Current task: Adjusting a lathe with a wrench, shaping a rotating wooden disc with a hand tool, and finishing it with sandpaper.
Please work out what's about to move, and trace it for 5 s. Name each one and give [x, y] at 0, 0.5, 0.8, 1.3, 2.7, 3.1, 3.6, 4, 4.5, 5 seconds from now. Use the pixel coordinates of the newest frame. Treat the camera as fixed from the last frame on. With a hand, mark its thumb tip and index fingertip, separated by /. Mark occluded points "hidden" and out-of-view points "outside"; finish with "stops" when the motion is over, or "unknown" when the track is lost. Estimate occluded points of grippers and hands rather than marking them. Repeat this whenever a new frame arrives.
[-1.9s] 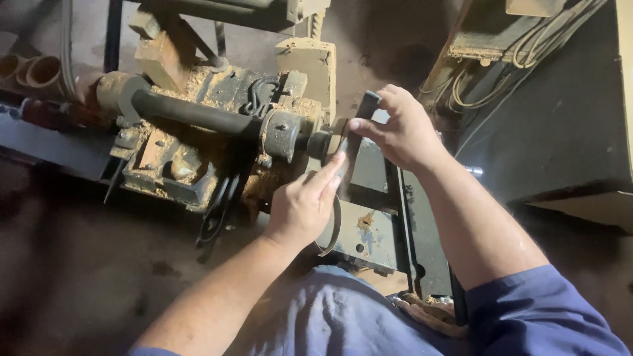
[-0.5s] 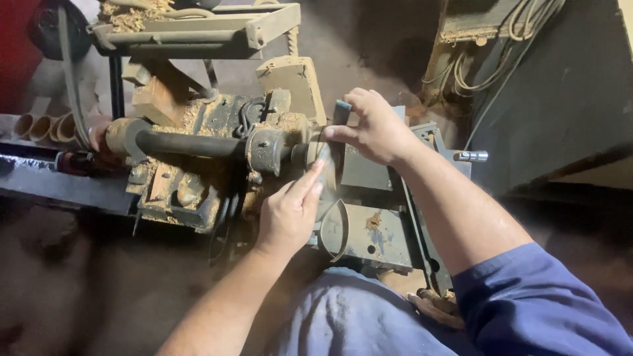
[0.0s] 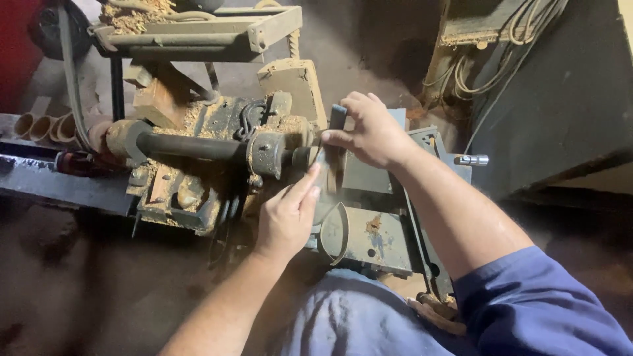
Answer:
blue-backed sandpaper strip: [326, 146] [313, 147] [326, 147] [334, 145] [326, 145] [312, 149] [325, 148] [325, 153] [317, 151] [333, 148]
left hand: [314, 191]/[318, 167] [299, 187]/[300, 166] [311, 188]/[315, 164] [320, 190]/[325, 168] [317, 190]/[320, 166] [300, 188]/[300, 164] [313, 193]/[317, 169] [315, 197]/[318, 173] [306, 195]/[308, 172] [318, 191]/[324, 167]
right hand: [321, 137]/[338, 127] [308, 138]/[323, 123] [322, 133]/[336, 125] [326, 135]/[339, 129] [322, 134]/[334, 122] [310, 137]/[319, 120] [324, 138]/[330, 124] [323, 141]/[329, 124] [317, 139]/[322, 121] [328, 137]/[336, 124]

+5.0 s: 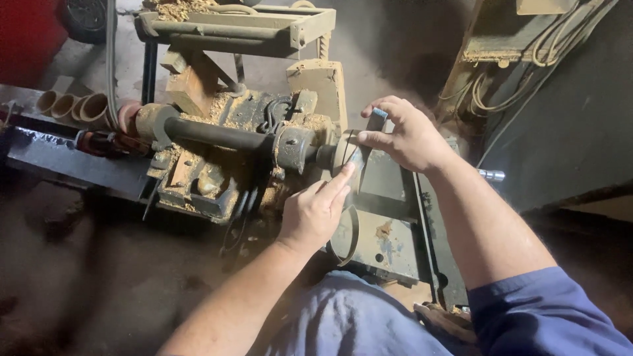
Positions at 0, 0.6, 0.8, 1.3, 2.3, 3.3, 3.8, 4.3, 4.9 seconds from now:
blue-backed sandpaper strip: [362, 149] [349, 150] [342, 150] [359, 150] [345, 150] [374, 156] stops
left hand: [343, 190]/[353, 167] [331, 189]/[336, 165] [328, 187]/[331, 165] [342, 191]/[348, 170] [329, 186]/[333, 164] [362, 194]/[373, 185] [366, 199]/[374, 190] [372, 200]/[376, 196] [372, 199]/[374, 197]
right hand: [359, 138]/[367, 127] [345, 137]/[352, 119] [342, 136]/[348, 120] [357, 138]/[364, 120] [345, 137]/[353, 120] [372, 143]/[382, 122] [376, 141]/[383, 121] [373, 140]/[380, 127] [375, 139]/[381, 134]

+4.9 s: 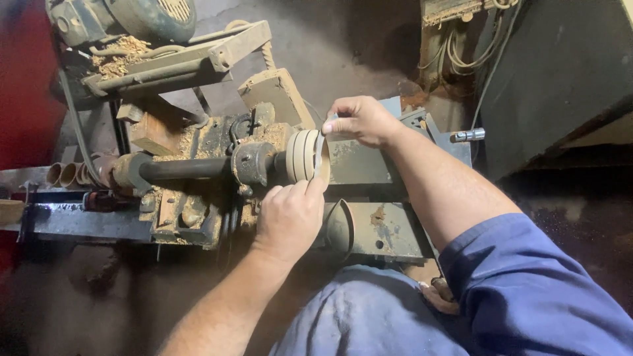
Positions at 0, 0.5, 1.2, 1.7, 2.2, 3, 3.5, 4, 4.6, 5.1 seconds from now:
left hand: [318, 191]/[321, 189] [318, 179]/[320, 170] [320, 178]/[321, 169] [319, 175]/[320, 173] [319, 174]/[319, 172] [320, 176]/[320, 175] [313, 175]/[319, 168] [316, 176]/[321, 171] [318, 169]/[320, 166] [319, 169]/[319, 167]

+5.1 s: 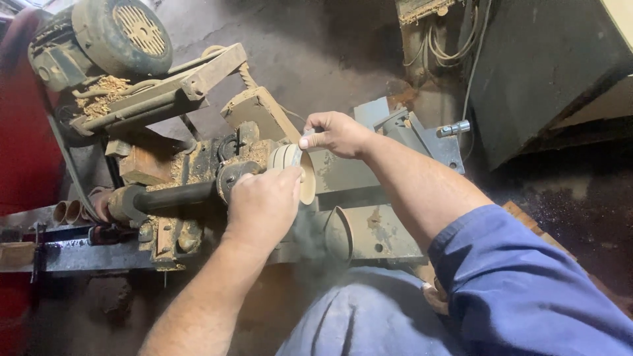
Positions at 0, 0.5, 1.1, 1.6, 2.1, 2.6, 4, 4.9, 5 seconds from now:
blue-backed sandpaper strip: [298, 155] [297, 155] [288, 160] [235, 228] [240, 251] [299, 260] [315, 214] stops
left hand: [297, 181]/[298, 179] [295, 178]/[294, 183] [292, 191]/[294, 187] [230, 241]/[242, 211] [201, 281]/[233, 258] [248, 327]/[267, 306] [270, 332]/[290, 317] stops
right hand: [298, 145]/[306, 141] [297, 141]/[305, 139] [293, 144]/[301, 131] [260, 244]/[233, 232] [235, 270]/[235, 229] [293, 267]/[297, 228] [313, 216]/[318, 193] [310, 220]/[313, 195] [309, 219]/[313, 196]

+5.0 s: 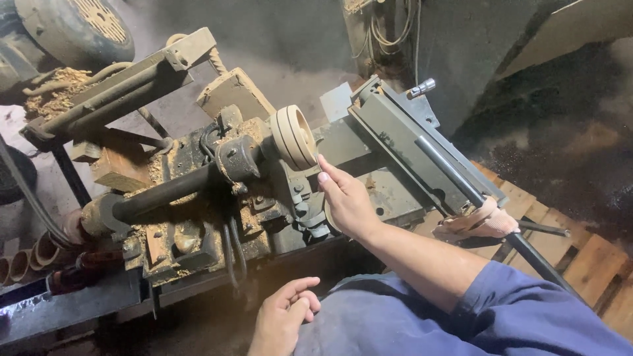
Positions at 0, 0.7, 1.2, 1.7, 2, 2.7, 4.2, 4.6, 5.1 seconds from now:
blue-backed sandpaper strip: [322, 173] [325, 174] [306, 178] [266, 266] [267, 207] [276, 117] [276, 110] [278, 108] [275, 115]
left hand: [303, 303]/[320, 285] [302, 306]/[320, 287] [295, 301]/[304, 279] [266, 285]/[264, 282] [270, 240]/[268, 233] [277, 164]/[271, 136] [275, 159]/[272, 131] [278, 159]/[276, 132] [273, 165]/[271, 140]
right hand: [323, 175]/[319, 156] [325, 175]/[321, 158] [314, 195]/[307, 171] [266, 282]/[266, 273] [266, 201]/[254, 154] [278, 122]/[278, 94] [281, 115]/[261, 80] [281, 114]/[262, 77] [274, 118]/[256, 82]

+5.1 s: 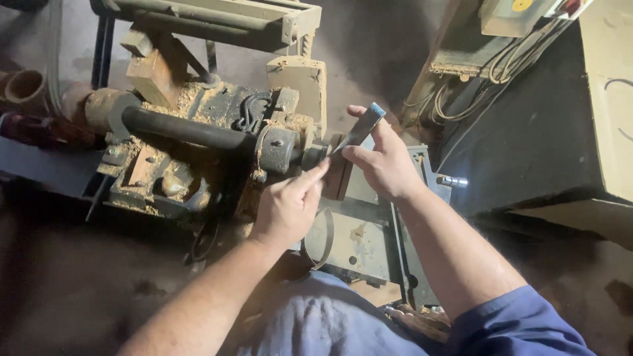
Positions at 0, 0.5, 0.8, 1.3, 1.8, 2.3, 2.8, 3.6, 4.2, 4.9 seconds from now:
blue-backed sandpaper strip: [346, 144] [345, 142] [363, 152] [354, 143] [345, 140] [370, 165] [363, 171] [363, 177] [364, 178] [362, 182]
left hand: [313, 183]/[327, 163] [315, 179]/[330, 157] [333, 182]/[346, 164] [327, 180]/[336, 159] [320, 179]/[325, 158] [351, 199]/[364, 194] [355, 204]/[363, 200] [354, 207]/[360, 208] [353, 207]/[363, 206] [351, 211]/[362, 212]
right hand: [346, 149]/[351, 105] [345, 150]/[350, 107] [364, 153]/[360, 119] [354, 150]/[355, 114] [347, 148]/[356, 110] [368, 173]/[371, 140] [358, 164]/[373, 149] [360, 167]/[377, 155] [360, 170]/[376, 156] [358, 176]/[374, 161]

